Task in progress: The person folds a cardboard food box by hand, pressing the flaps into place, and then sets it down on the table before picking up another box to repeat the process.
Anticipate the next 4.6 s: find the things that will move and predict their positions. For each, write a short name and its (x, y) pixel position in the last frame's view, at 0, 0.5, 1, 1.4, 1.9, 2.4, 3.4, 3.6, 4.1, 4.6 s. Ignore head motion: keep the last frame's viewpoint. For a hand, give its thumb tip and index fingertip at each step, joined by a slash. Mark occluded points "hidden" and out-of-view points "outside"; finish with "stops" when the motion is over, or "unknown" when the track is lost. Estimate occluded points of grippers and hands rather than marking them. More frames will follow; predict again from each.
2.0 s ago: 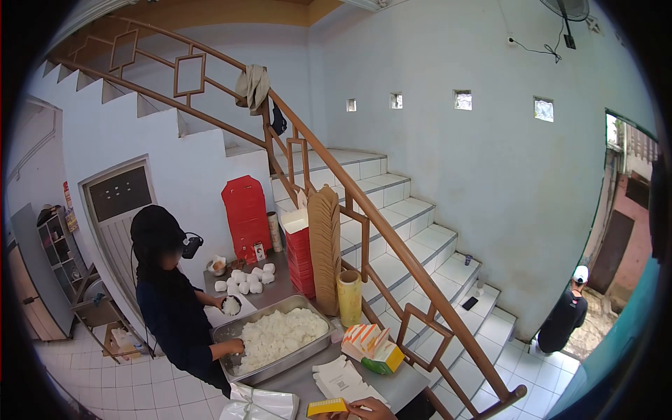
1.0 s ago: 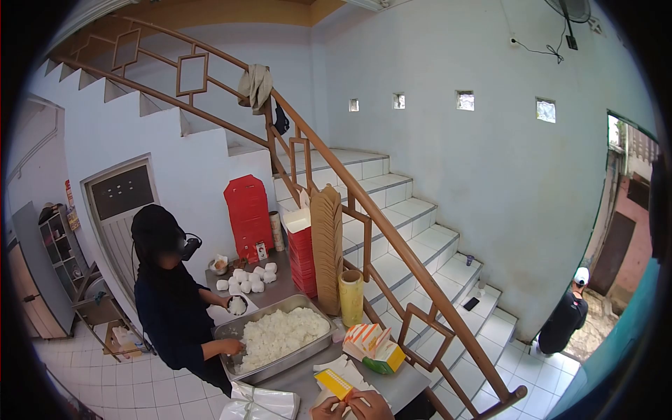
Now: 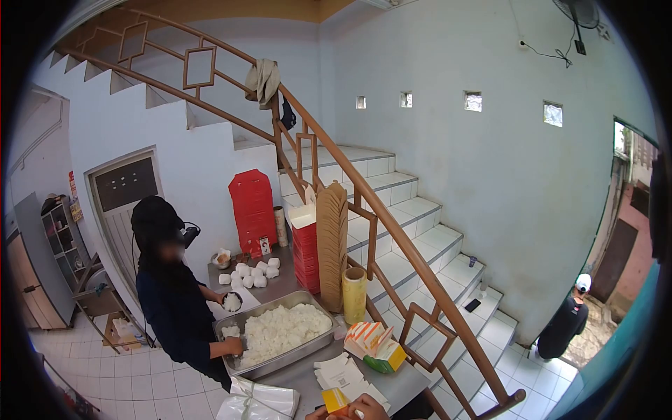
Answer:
printed cardboard food box: (336, 402) (351, 402) (341, 407) (363, 399) (352, 405) outside (374, 341) (368, 341) (368, 337) (366, 343)
left hand: (333, 410)/(339, 406) outside (329, 402)/(332, 398) (349, 409)/(345, 400) (348, 412)/(331, 394) (346, 406)/(347, 404) outside outside outside outside
right hand: (340, 412)/(342, 402) (360, 400)/(357, 400) (347, 410)/(354, 401) (375, 386)/(377, 386) (370, 393)/(362, 386) (378, 411)/(362, 401) (378, 357)/(376, 338) (372, 359)/(369, 338) (374, 358)/(370, 336) (370, 363)/(369, 341)

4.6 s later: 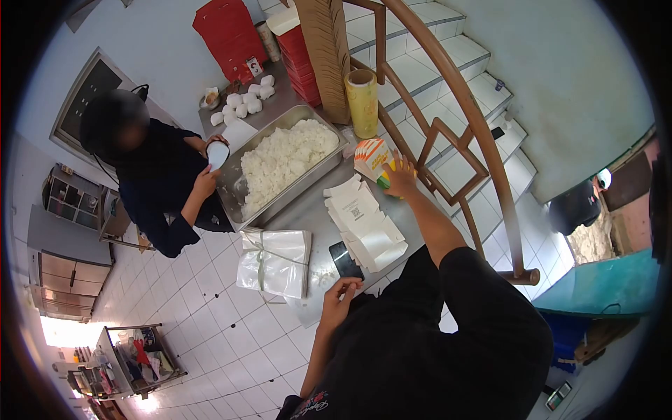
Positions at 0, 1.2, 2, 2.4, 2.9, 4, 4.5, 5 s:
printed cardboard food box: (380, 164) (425, 182) (404, 157) (396, 164) (393, 163) (403, 159) (407, 168) (420, 168)
stack of folded food boxes: (371, 170) (389, 184) (374, 174) (374, 168) (369, 176) (380, 170) (395, 163) (402, 156)
left hand: (354, 281)/(359, 278) (362, 290)/(367, 287) (361, 289)/(366, 285) (359, 285)/(364, 283) (360, 283)/(365, 280) (367, 270)/(371, 265) (399, 194)/(394, 188) (403, 191)/(404, 190)
right hand: (385, 189)/(383, 162) (408, 200)/(420, 177) (386, 159)/(367, 139) (377, 169)/(371, 155) (395, 192)/(383, 160) (400, 184)/(411, 160) (403, 196)/(419, 169) (415, 197)/(432, 169)

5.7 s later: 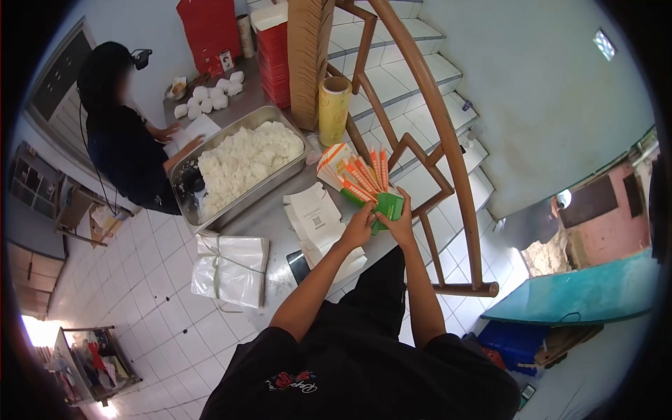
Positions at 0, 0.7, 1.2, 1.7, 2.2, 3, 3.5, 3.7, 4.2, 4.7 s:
printed cardboard food box: (386, 192) (389, 188) (363, 157) (348, 168) (345, 171) (364, 206) (364, 202) (361, 207) (377, 208) (377, 208)
stack of folded food boxes: (363, 185) (359, 182) (351, 178) (343, 179) (341, 181) (359, 211) (359, 210) (357, 213) (363, 212) (363, 212)
left hand: (373, 213)/(375, 208) (371, 196)/(382, 199) (350, 145)/(339, 140) (338, 164)/(332, 159) (340, 174)/(327, 160) (371, 200)/(374, 186) (359, 206)/(358, 190) (351, 252)/(353, 247) (316, 304)/(321, 296) (341, 306)/(345, 297)
right hand: (377, 212)/(398, 184) (373, 214)/(390, 187) (367, 191)/(369, 155) (352, 196)/(352, 164) (351, 204)/(349, 172) (361, 222)/(365, 196) (358, 219)/(362, 190) (357, 214)/(363, 189) (363, 250)/(365, 239) (351, 248)/(356, 247)

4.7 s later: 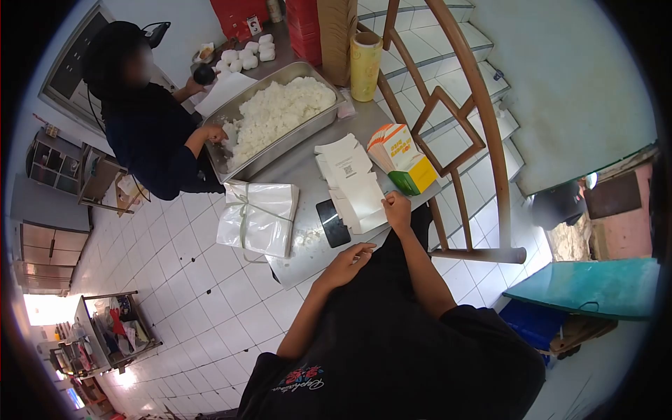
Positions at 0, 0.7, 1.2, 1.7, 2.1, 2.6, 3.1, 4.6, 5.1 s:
printed cardboard food box: (354, 185) (351, 228) (373, 201) (317, 209) (377, 165) (353, 206) stops
left hand: (370, 252)/(374, 244) (364, 224)/(373, 228) (394, 264)/(382, 246) (378, 245)/(374, 235) (381, 241)/(378, 234) (364, 231)/(368, 232) (366, 246)/(370, 247) (364, 240)/(353, 226) (362, 239)/(350, 224)
right hand: (382, 198)/(387, 197) (404, 244)/(408, 240) (391, 237)/(396, 237) (384, 231)/(384, 226) (391, 228)/(391, 224) (386, 206)/(388, 203) (388, 203)/(391, 202) (383, 209)/(388, 202) (380, 207)/(384, 206)

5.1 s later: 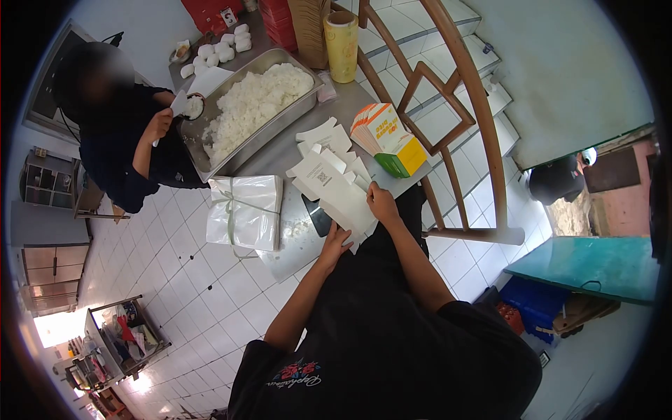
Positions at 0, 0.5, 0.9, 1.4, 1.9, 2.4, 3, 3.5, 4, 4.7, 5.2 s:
printed cardboard food box: (336, 191) (331, 168) (342, 181) (334, 144) (306, 195) (293, 193) (286, 185) (323, 212) (336, 220) (307, 215) (303, 243)
left hand: (349, 228)/(337, 212) (336, 219)/(330, 203) (338, 193)/(355, 193) (367, 218)/(356, 207) (363, 219)/(360, 215) (359, 221)/(351, 213) (343, 221)/(343, 207) (304, 203)/(330, 208) (318, 202)/(330, 208) (321, 210)/(324, 206) (334, 227)/(334, 220)
right hand: (367, 192)/(371, 191) (357, 195)/(362, 194) (369, 214)/(373, 212) (370, 209)/(372, 204) (366, 218)/(366, 213) (360, 223)/(359, 216) (352, 217)/(355, 212) (365, 219)/(361, 219) (368, 225)/(360, 223) (352, 220)/(352, 217) (352, 212)/(355, 210)

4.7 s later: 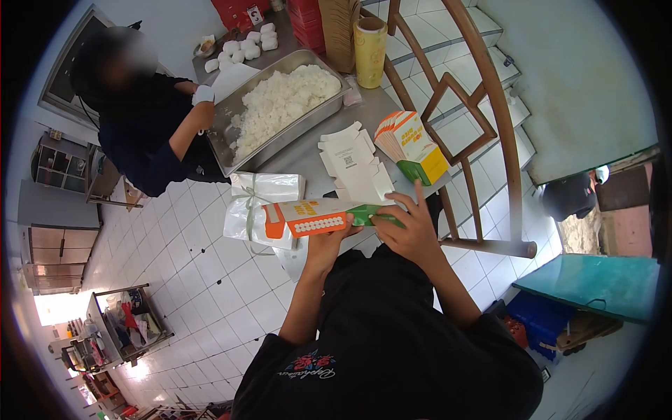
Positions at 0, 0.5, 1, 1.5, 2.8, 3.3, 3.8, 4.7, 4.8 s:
printed cardboard food box: (334, 216) (327, 243) (335, 262) (330, 239) (329, 214) (339, 203) (360, 220) stops
left hand: (348, 212)/(350, 208) (358, 230)/(358, 223) (349, 253)/(348, 244) (359, 249)/(358, 240) (362, 219)/(359, 211) (378, 223)/(373, 211) (328, 213)/(338, 212) (361, 221)/(356, 207) (359, 221)/(356, 208)
right hand: (378, 224)/(378, 221) (379, 216)/(382, 214) (374, 229)/(376, 220) (378, 242)/(379, 236) (372, 222)/(366, 213) (349, 241)/(345, 230) (370, 226)/(364, 217) (371, 222)/(371, 213) (372, 224)/(370, 215)

